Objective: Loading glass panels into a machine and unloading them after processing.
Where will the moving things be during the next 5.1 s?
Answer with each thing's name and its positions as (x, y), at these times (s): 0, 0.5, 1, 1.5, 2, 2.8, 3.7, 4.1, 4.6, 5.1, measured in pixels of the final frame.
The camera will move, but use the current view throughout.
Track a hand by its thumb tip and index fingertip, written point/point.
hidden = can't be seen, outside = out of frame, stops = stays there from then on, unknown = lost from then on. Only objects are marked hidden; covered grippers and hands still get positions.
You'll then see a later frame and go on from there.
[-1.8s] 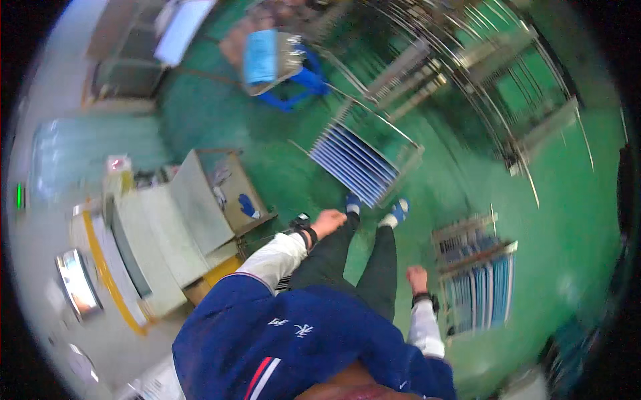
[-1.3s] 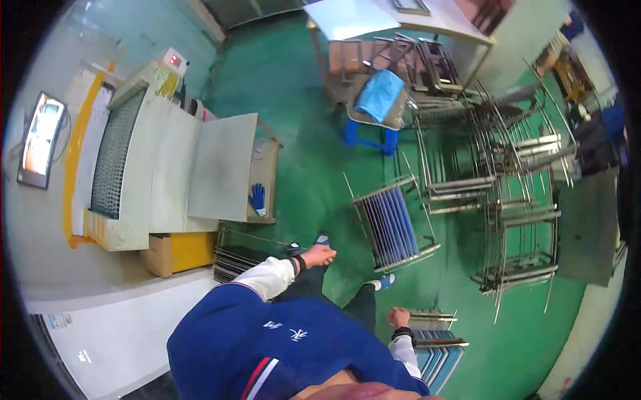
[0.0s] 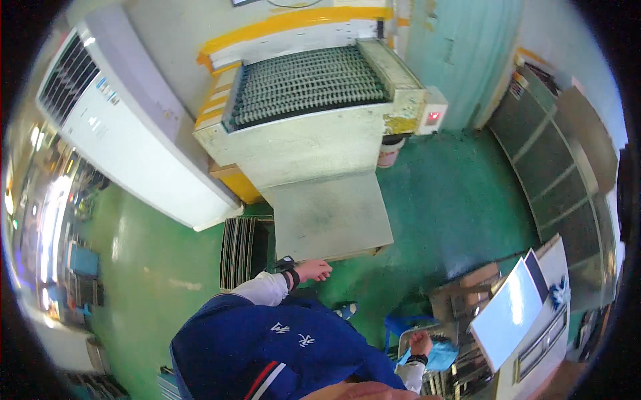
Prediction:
light blue panel: (507, 315) (507, 315) (507, 315) (507, 315) (507, 315) (507, 315) (506, 317) (511, 320) (524, 320) (549, 242)
left hand: (328, 267)/(327, 271) (294, 274)/(290, 278) (332, 233)/(331, 237) (343, 137)/(345, 137) (401, 78)/(395, 93) (579, 192)/(591, 228) unknown
right hand: (424, 331)/(422, 334) (396, 317)/(395, 323) (404, 293)/(407, 293) (404, 279)/(401, 282) (420, 323)/(416, 321) (477, 344)/(469, 338) (469, 339)/(466, 337) (479, 347)/(478, 347) (508, 333)/(509, 326) (502, 304)/(502, 294)

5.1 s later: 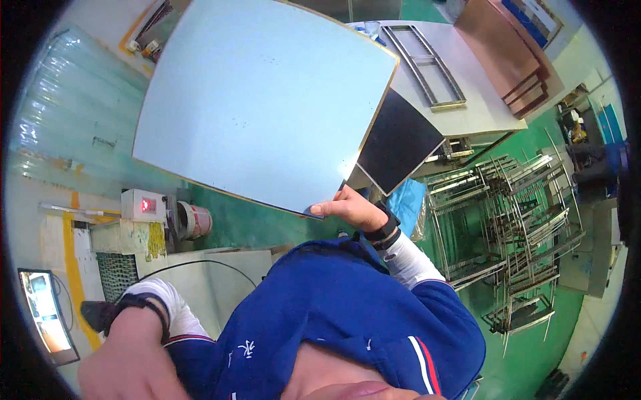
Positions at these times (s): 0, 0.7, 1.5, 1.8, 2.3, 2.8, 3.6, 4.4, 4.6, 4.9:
light blue panel: (262, 100) (224, 152) (207, 207) (193, 234) (192, 280) (185, 314) (217, 313) (221, 319) (227, 331) (233, 344)
black glossy panel: (397, 140) (397, 140) (356, 118) (340, 113) (267, 86) (170, 155) (126, 278) (136, 299) (149, 324) (160, 347)
left hand: outside (224, 222)/(226, 204) (210, 250)/(214, 240) (211, 269)/(210, 259) (215, 308)/(215, 298) (213, 331)/(212, 326) (230, 334)/(229, 331) (232, 328)/(234, 329) (237, 334)/(238, 334) (236, 343)/(230, 341)
right hand: (316, 209)/(307, 199) (312, 228)/(304, 219) (394, 171)/(385, 172) (391, 160)/(383, 159) (361, 144)/(348, 144) (287, 160)/(278, 169) (211, 235)/(216, 246) (206, 244)/(216, 253) (204, 262)/(211, 267) (200, 288)/(205, 291)

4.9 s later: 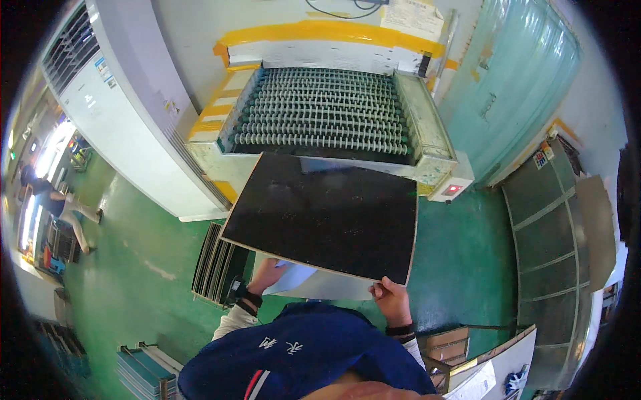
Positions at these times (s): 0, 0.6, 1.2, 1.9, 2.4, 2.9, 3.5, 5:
light blue panel: (293, 276) (288, 274) (288, 276) (293, 273) (308, 255) (311, 252) (311, 256) (291, 267)
black glossy panel: (325, 217) (299, 211) (307, 190) (286, 217) (305, 201) (313, 197) stops
left hand: (286, 266)/(287, 255) (281, 265)/(279, 254) (280, 275)/(286, 270) (300, 279)/(302, 277) (324, 262)/(323, 260) (319, 258)/(320, 256) (327, 246)/(325, 249) (317, 260)/(318, 254)
right hand: (387, 278)/(385, 288) (378, 268)/(377, 278) (400, 232)/(394, 242) (345, 215)/(348, 220) (359, 195)/(363, 200) (357, 181)/(360, 186) (356, 188)/(360, 190) (328, 264)/(328, 264)

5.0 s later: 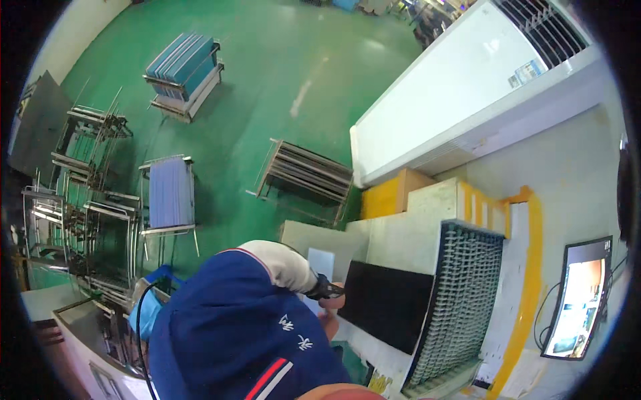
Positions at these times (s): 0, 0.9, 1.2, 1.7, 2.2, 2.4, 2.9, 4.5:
light blue panel: (320, 275) (325, 279) (324, 280) (324, 279) (323, 278) (324, 277) (325, 275) (399, 269)
left hand: (326, 303)/(332, 303) (303, 205)/(301, 192) (302, 208)/(300, 195) (295, 217)/(296, 206) (297, 218)/(293, 215) (295, 222)/(292, 218) (297, 242)/(295, 234) (281, 236)/(277, 237)
right hand: (322, 314)/(321, 313) (329, 306)/(332, 310) (329, 309)/(332, 312) (329, 309)/(333, 311) (326, 309)/(331, 311) (327, 309)/(332, 310) (326, 305)/(330, 308) (398, 315)/(402, 311)

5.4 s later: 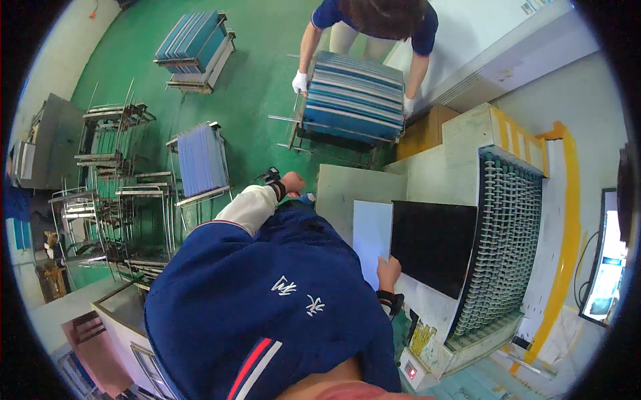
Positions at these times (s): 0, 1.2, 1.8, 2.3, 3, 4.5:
light blue panel: (373, 240) (368, 237) (361, 232) stops
left hand: (306, 187)/(303, 189) (306, 197)/(300, 196) (306, 195)/(301, 194) (302, 201)/(300, 201) (273, 213)/(268, 214) (318, 215)/(313, 211)
right hand: (380, 259)/(386, 260) (374, 258)/(379, 255) (364, 261)/(367, 260) (365, 258)/(369, 258) (371, 252)/(376, 247) (369, 258)/(370, 258)

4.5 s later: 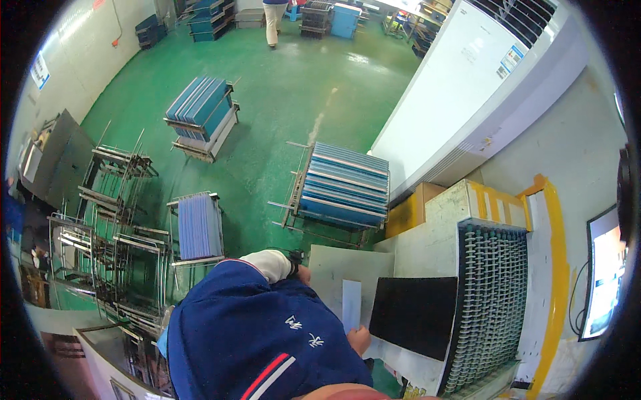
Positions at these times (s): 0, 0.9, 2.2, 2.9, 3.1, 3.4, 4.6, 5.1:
light blue panel: (352, 305) (349, 314) (341, 318) (339, 314) (340, 317) (338, 310) (342, 304) (348, 296)
left hand: (308, 291)/(303, 287) (354, 301)/(351, 294) (340, 305)/(339, 301) (339, 299)/(337, 296) (340, 305)/(340, 303) (339, 302)/(340, 301) (346, 301)/(345, 300) (362, 299)/(359, 297)
right hand: (356, 330)/(357, 330) (352, 331)/(354, 332) (340, 333)/(339, 334) (342, 331)/(341, 331) stops

